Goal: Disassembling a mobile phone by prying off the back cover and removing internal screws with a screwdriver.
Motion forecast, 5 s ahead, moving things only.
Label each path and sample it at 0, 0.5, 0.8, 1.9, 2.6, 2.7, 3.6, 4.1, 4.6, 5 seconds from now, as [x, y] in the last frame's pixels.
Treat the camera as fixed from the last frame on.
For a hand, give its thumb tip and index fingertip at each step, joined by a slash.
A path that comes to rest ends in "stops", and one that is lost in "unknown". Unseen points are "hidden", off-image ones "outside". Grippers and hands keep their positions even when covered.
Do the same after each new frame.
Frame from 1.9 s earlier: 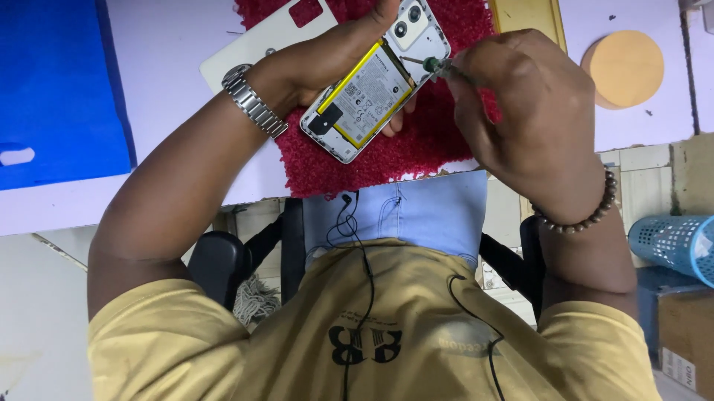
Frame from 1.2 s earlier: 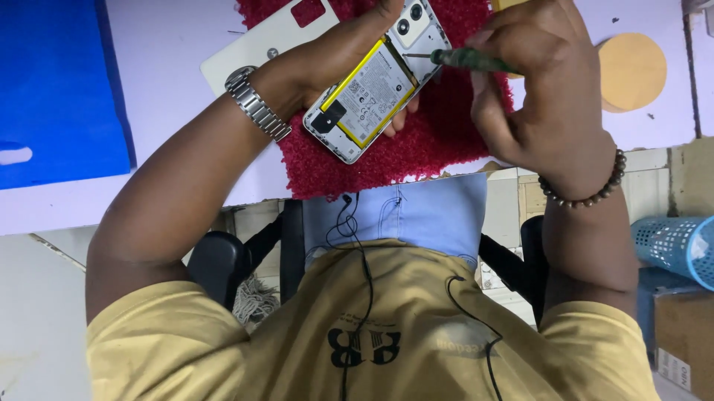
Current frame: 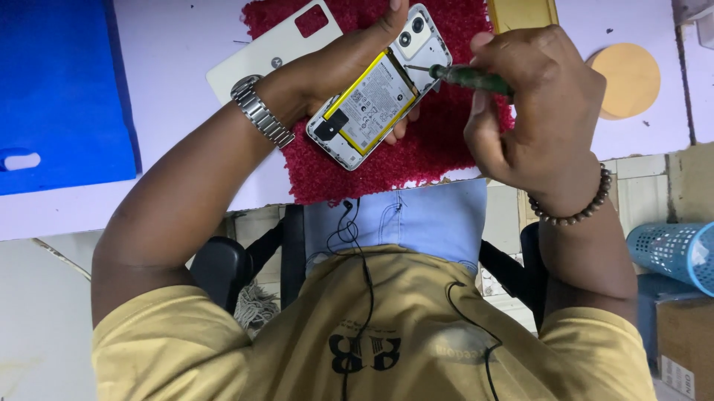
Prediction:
green-handled screwdriver: [463, 76] [468, 69] [466, 72] [507, 65] [489, 70] [490, 68] [456, 70] [459, 71] [460, 69] [463, 65]
left hand: outside/[424, 99] outside/[426, 97] outside/[426, 97] outside/[428, 101] outside/[446, 96] outside/[444, 110] [374, 4]/[425, 111] [381, 5]/[422, 115] outside/[423, 114] outside/[416, 101]
right hand: [481, 88]/[475, 59] [493, 60]/[499, 49] [475, 81]/[480, 54] [518, 74]/[529, 40] [511, 63]/[516, 43] [513, 63]/[517, 42] [482, 79]/[494, 69] [459, 94]/[485, 78] [452, 80]/[496, 68] [466, 61]/[492, 64]

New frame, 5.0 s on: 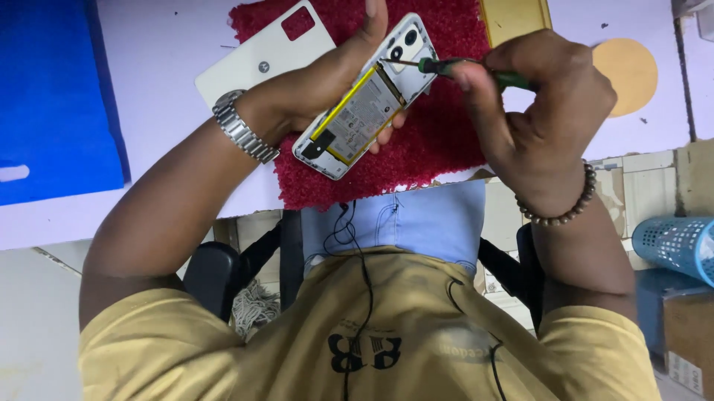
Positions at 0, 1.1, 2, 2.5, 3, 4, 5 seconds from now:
white phone with exposed battery: [365, 98] [358, 85] [358, 86] [359, 87] [359, 88] [360, 88] [366, 87]
green-handled screwdriver: [455, 69] [440, 66] [440, 73] [435, 73] [441, 72] [461, 68] [484, 77]
left hand: [370, 2]/[409, 106] outside/[412, 92] outside/[405, 97] outside/[415, 96] outside/[414, 94] outside/[422, 95] outside/[432, 92]
right hand: [458, 66]/[485, 68] [456, 76]/[485, 46] [457, 97]/[468, 67] [463, 96]/[463, 56] [460, 86]/[475, 54] [482, 79]/[501, 38] [502, 65]/[502, 54]

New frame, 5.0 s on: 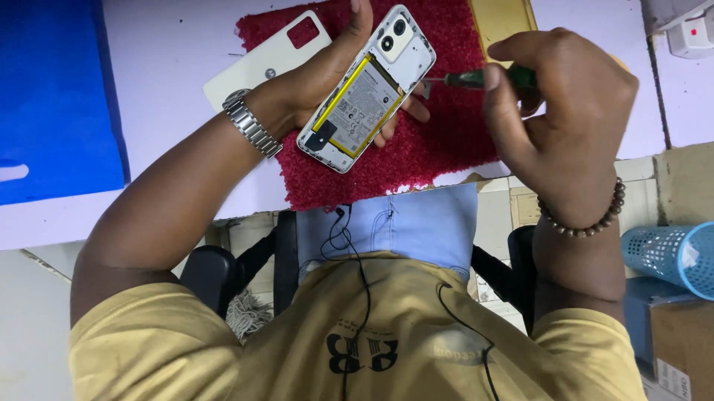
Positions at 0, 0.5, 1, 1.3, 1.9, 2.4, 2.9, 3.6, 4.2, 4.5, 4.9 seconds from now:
white phone with exposed battery: [366, 90] [366, 92] [365, 92] [363, 96] [360, 133] [355, 125] [357, 131] [362, 130] [361, 130] [374, 132] [374, 124]
green-handled screwdriver: [477, 79] [461, 53] [462, 48] [461, 53] [457, 113] [467, 90] [464, 86] [459, 98] [477, 99] [511, 81] [484, 80]
left hand: [355, 2]/[427, 96] [357, 3]/[423, 95] [359, 4]/[421, 101] [366, 7]/[414, 104] [390, 46]/[384, 163] [378, 31]/[387, 154] [380, 34]/[390, 160] [385, 38]/[396, 160] [381, 41]/[389, 167] [380, 58]/[397, 172] [384, 56]/[449, 112]
right hand: [493, 68]/[494, 58] [481, 63]/[492, 44] [482, 59]/[497, 43] [482, 68]/[486, 57] [452, 127]/[489, 142] [470, 110]/[482, 97] [478, 95]/[483, 75] [467, 116]/[483, 94] [508, 95]/[504, 101] [538, 70]/[531, 70] [499, 60]/[496, 59]

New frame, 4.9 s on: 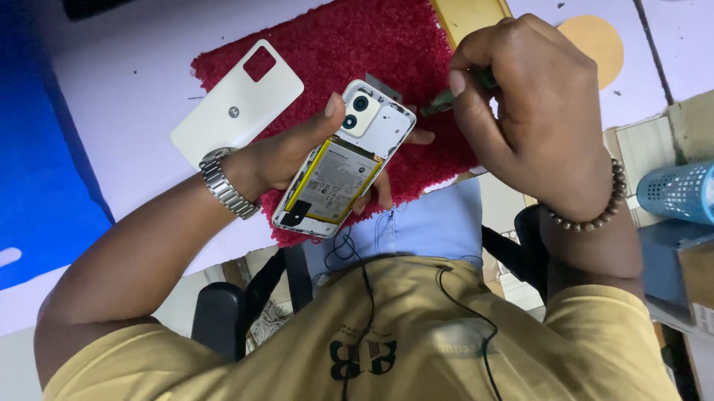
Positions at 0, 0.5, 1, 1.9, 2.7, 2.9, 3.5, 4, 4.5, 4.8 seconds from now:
white phone with exposed battery: [344, 160] [343, 161] [341, 160] [333, 164] [332, 165] [339, 163] [329, 164] [330, 163] [329, 138] [329, 137]
green-handled screwdriver: [452, 96] [491, 94] [444, 99] [421, 93] [430, 97] [427, 92] [423, 93] [434, 84] [442, 80] [453, 75]
left hand: [336, 97]/[424, 127] [330, 102]/[416, 127] [324, 93]/[421, 128] [320, 84]/[407, 108] [323, 86]/[409, 111] [328, 84]/[416, 118] [307, 78]/[408, 109] [314, 82]/[405, 105] [271, 76]/[391, 54] [273, 74]/[407, 84]
right hand: [464, 72]/[461, 71] [529, 82]/[529, 71] [476, 101]/[481, 91] [427, 122]/[444, 86] [417, 125]/[447, 94] [434, 110]/[442, 83] [452, 115]/[447, 98] [460, 87]/[473, 87] [463, 65]/[481, 57] [483, 58]/[503, 55]

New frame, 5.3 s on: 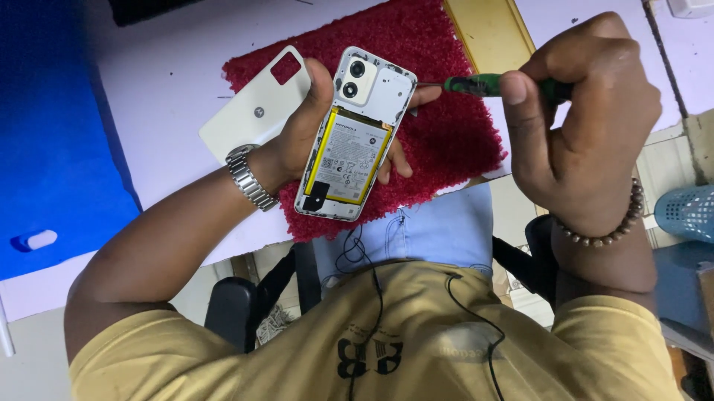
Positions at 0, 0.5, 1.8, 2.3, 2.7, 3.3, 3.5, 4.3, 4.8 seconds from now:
green-handled screwdriver: [483, 85] [475, 92] [453, 71] [467, 69] [469, 71] [456, 73] [458, 70] [454, 80] [454, 81]
left hand: [310, 71]/[431, 92] [314, 66]/[419, 66] [320, 58]/[411, 93] [317, 59]/[410, 88] [316, 63]/[408, 45] [322, 68]/[414, 56] [327, 70]/[414, 56] [329, 69]/[414, 59] [330, 71]/[417, 63]
right hand: [518, 75]/[536, 71] [486, 91]/[508, 81] [472, 68]/[481, 50] [496, 57]/[508, 47] [502, 68]/[516, 55] [470, 71]/[496, 58] [476, 79]/[478, 59] [450, 76]/[489, 65] [442, 89]/[478, 80]

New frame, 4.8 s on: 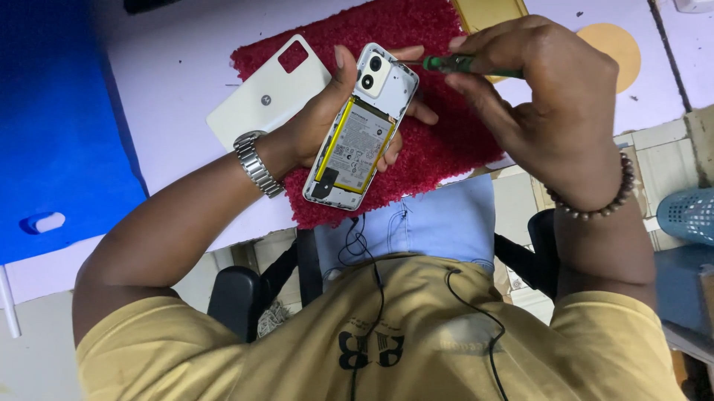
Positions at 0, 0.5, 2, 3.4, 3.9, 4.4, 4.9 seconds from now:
white phone with exposed battery: [360, 127] [360, 129] [356, 132] [359, 132] [359, 130] [353, 114] [337, 105]
green-handled screwdriver: [460, 65] [459, 69] [445, 78] [454, 80] [475, 73] [462, 98] [411, 101]
left hand: [338, 54]/[423, 51] [338, 53]/[424, 55] [336, 57]/[424, 61] [337, 57]/[425, 64] [336, 57]/[422, 57] [313, 39]/[403, 33] [290, 34]/[336, 63]
right hand: [448, 73]/[484, 63] [457, 73]/[487, 60] [466, 88]/[475, 73] [469, 81]/[485, 64] [486, 72]/[507, 51] [453, 40]/[458, 32] [380, 179]/[375, 116]

